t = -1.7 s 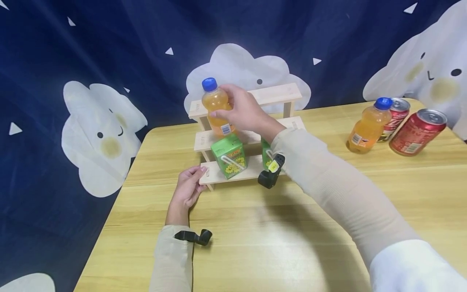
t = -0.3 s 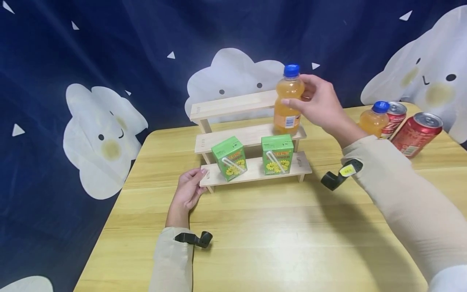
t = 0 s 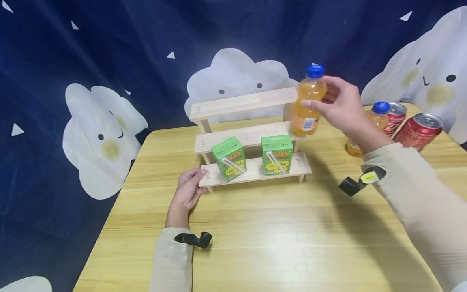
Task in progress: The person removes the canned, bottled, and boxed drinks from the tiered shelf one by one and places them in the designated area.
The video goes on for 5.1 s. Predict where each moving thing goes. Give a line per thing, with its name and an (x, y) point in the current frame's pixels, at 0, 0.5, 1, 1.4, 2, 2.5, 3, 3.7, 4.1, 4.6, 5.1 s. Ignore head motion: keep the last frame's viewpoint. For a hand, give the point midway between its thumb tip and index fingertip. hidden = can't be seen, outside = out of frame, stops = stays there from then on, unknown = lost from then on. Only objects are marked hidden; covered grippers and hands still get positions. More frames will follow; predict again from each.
orange drink bottle with blue cap: (308, 102) (347, 111) (365, 130) (388, 137) (406, 136) (400, 136) stops
right hand: (309, 87) (350, 98) (372, 122) (394, 130) (412, 127) (404, 128) (416, 130) (397, 117) (323, 132) (285, 143) (279, 147)

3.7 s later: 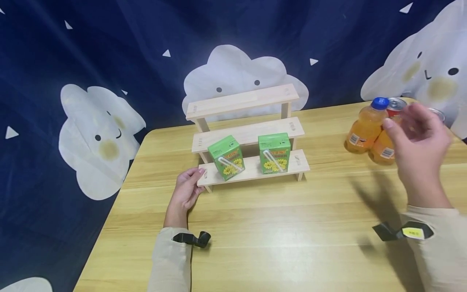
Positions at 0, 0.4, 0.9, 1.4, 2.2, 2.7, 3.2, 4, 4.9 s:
green drink carton with straw: (274, 153) (274, 153) (274, 153) (275, 152) (309, 150) (366, 154) (413, 163) (434, 156) (434, 156)
right hand: (396, 113) (321, 130) (282, 142) (276, 146) (315, 141) (377, 144) (427, 157) (453, 147) (447, 148)

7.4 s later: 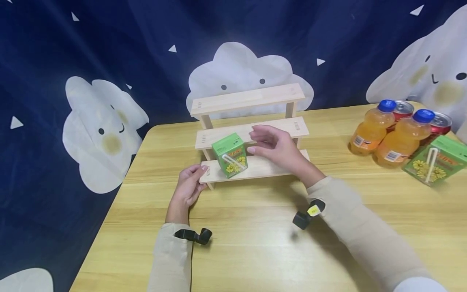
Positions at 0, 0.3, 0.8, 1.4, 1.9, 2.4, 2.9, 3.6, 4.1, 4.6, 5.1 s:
green drink carton with straw: (231, 155) (231, 155) (230, 155) (232, 155) (236, 156) (257, 154) (306, 154) (393, 167) (419, 175) stops
right hand: (251, 138) (238, 142) (232, 144) (235, 147) (239, 149) (263, 146) (316, 146) (412, 162) (443, 172) stops

